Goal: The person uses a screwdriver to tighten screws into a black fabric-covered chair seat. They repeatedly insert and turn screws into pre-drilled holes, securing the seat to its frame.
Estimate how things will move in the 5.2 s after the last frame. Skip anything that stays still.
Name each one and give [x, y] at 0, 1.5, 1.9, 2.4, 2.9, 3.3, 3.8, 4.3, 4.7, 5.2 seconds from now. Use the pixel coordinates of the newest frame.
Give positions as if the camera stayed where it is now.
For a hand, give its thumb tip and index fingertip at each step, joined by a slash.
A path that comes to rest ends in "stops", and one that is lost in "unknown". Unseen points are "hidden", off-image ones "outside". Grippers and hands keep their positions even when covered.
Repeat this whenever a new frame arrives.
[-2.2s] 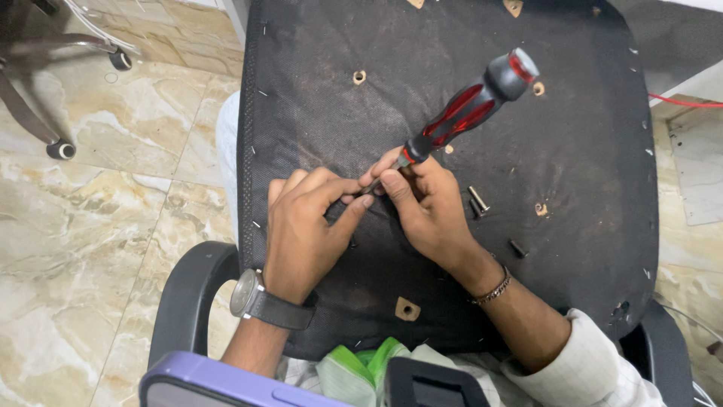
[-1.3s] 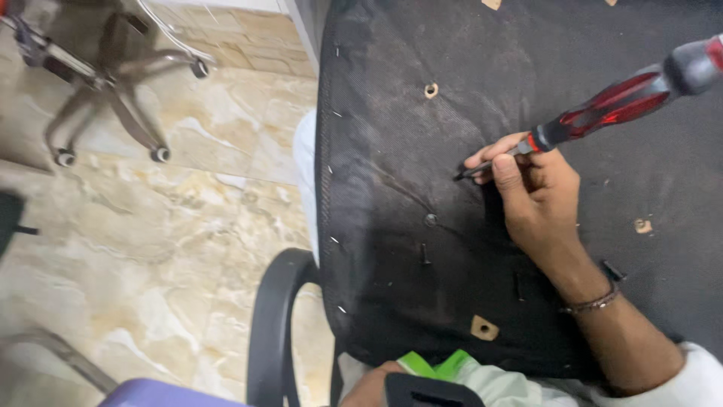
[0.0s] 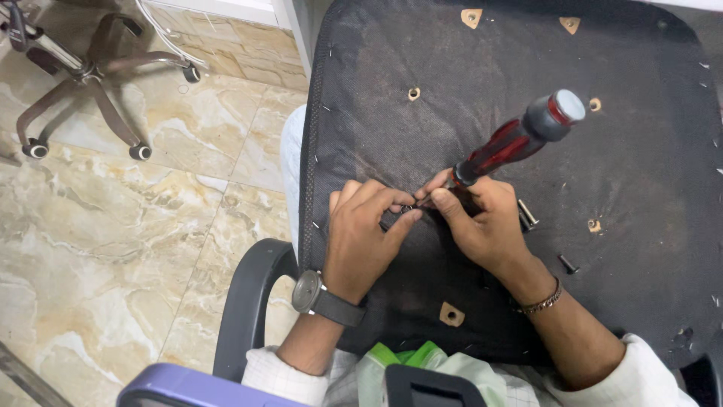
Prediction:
red and black screwdriver: [503, 145] [489, 132] [457, 107] [499, 128] [448, 106] [475, 119] [487, 126] [481, 119] [485, 120] [489, 140]
right hand: [436, 191]/[429, 191] [501, 229]/[485, 208] [421, 180]/[424, 181] [437, 179]/[431, 177] [416, 177]/[415, 181] [428, 183]/[417, 173] [435, 186]/[424, 176] [435, 183]/[424, 175] [432, 184]/[425, 176] [424, 192]/[424, 183]

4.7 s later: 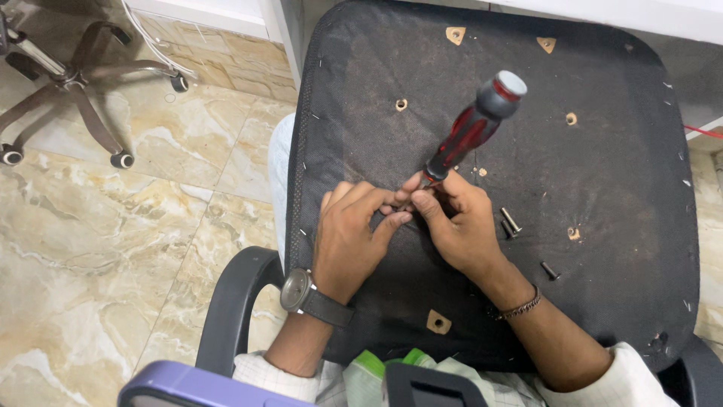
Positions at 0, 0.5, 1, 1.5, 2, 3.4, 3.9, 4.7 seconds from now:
red and black screwdriver: [467, 136] [470, 154] [467, 150] [460, 143] [467, 141] [454, 143] [471, 142] [488, 148]
small dark screw: hidden hidden [362, 239] [367, 241] [376, 232] [387, 220] [387, 221] [401, 216]
left hand: [409, 215]/[397, 202] [408, 237]/[395, 207] [363, 279]/[358, 219] [359, 256]/[370, 233] [372, 227]/[375, 225] [387, 228]/[388, 215] [386, 229]/[384, 216] [405, 234]/[395, 205]
right hand: [417, 195]/[410, 187] [410, 202]/[410, 194] [413, 199]/[404, 189] [414, 198]/[406, 186] [413, 201]/[403, 187] [403, 207]/[408, 203] [409, 200]/[400, 206] [423, 190]/[414, 200]

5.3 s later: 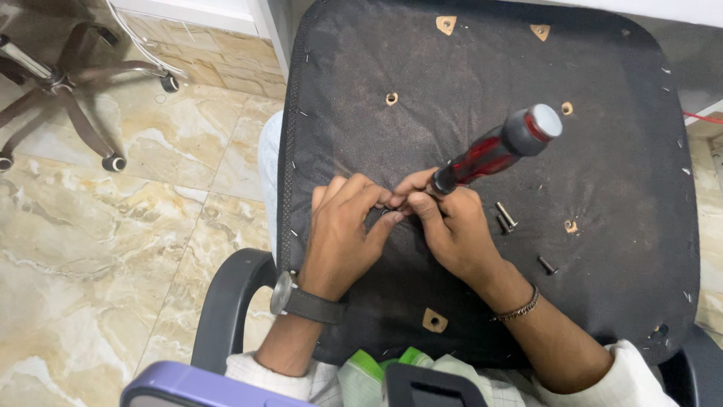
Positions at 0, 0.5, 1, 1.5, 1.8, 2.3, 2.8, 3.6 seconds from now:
red and black screwdriver: [483, 157] [445, 159] [456, 140] [447, 159] [457, 137] [459, 141] [469, 171] [464, 149]
right hand: [412, 192]/[399, 192] [400, 206]/[407, 201] [411, 196]/[405, 188] [404, 204]/[405, 195] [411, 197]/[405, 183] [409, 198]/[405, 187] [400, 210]/[407, 207] [410, 199]/[405, 190]

